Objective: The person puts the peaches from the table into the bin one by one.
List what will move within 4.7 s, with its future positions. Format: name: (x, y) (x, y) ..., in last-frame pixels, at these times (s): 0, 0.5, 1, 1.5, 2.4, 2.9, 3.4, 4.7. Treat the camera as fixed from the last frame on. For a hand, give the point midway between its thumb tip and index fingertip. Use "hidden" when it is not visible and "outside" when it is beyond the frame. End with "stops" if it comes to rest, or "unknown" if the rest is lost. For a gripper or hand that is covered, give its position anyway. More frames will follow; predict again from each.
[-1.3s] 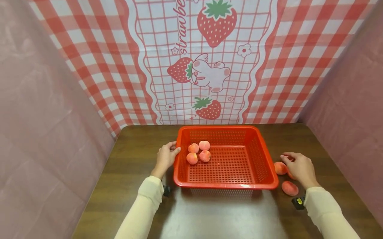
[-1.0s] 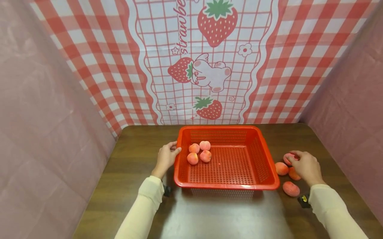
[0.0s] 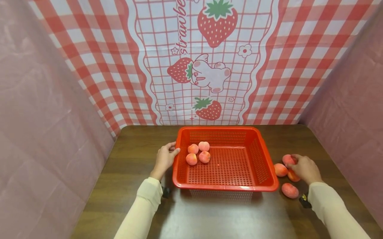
pink peach: (289, 160) (289, 160) (288, 160) (288, 160) (287, 148) (284, 143) (280, 138) (252, 129)
right hand: (292, 160) (291, 158) (290, 159) (290, 159) (289, 146) (286, 141) (282, 137) (255, 128)

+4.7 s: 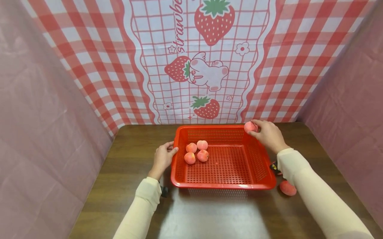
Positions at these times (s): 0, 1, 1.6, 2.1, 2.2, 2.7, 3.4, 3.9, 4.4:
pink peach: (250, 127) (229, 142) (222, 144) (220, 146) stops
right hand: (253, 126) (231, 142) (223, 144) (221, 145) (221, 145) (222, 145) (226, 143) (230, 139) (236, 135)

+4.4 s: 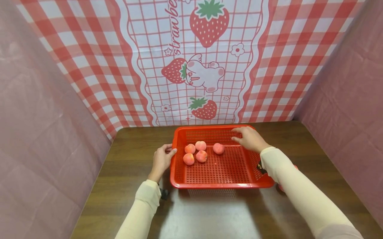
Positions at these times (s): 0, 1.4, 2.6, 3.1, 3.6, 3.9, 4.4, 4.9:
right hand: (234, 134) (270, 138) (277, 163) (276, 165) (273, 165) (274, 165) (275, 165) (272, 163)

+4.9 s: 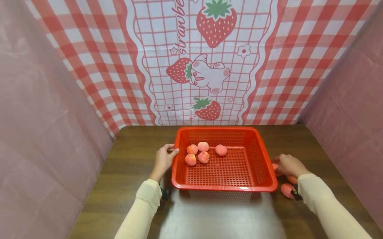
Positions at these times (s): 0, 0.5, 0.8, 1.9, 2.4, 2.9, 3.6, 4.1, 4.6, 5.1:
orange-pink peach: (278, 169) (277, 156) (277, 149) (269, 135) (256, 134) (245, 135) (238, 144) (237, 149) stops
right hand: (275, 167) (278, 154) (277, 148) (269, 134) (256, 133) (247, 134) (240, 141) (238, 146) stops

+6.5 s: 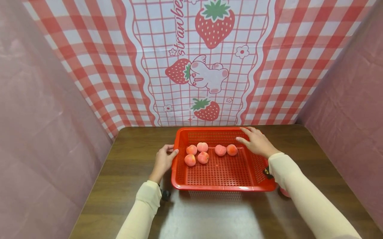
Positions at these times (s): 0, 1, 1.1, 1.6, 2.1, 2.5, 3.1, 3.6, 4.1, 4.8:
right hand: (241, 133) (259, 132) (261, 132) (275, 139) (282, 149) (288, 157) (293, 165) (294, 171) stops

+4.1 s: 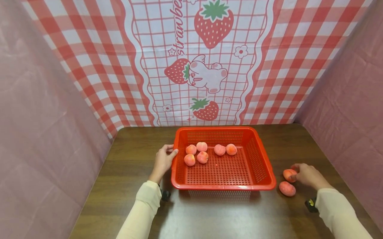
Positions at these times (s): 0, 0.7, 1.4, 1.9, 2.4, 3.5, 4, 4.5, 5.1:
orange-red peach: (290, 175) (290, 173) (291, 164) (290, 156) (287, 150) (269, 139) (260, 140) (253, 142) (243, 144)
right hand: (293, 173) (293, 171) (294, 162) (293, 154) (288, 148) (270, 138) (262, 139) (255, 140) (246, 143)

